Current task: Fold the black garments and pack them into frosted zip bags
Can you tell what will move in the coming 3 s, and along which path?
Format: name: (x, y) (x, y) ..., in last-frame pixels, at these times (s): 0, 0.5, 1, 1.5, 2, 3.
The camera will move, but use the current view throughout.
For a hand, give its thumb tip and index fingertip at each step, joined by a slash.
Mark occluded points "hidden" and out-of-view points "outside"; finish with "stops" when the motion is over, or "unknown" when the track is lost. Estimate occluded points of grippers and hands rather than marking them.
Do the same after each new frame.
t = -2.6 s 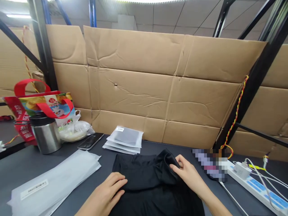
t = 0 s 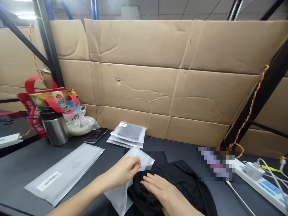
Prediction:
black garment: (145, 188) (148, 179) (151, 173) (148, 167) (143, 166) (148, 168)
frosted zip bag with barcode label: (127, 178) (135, 170) (145, 164) (148, 168) (143, 168) (148, 168)
left hand: (141, 167)/(140, 174) (150, 173)/(150, 182) (152, 166)/(152, 173) (140, 174)/(148, 168) (155, 188)/(156, 185) (125, 174)/(144, 163)

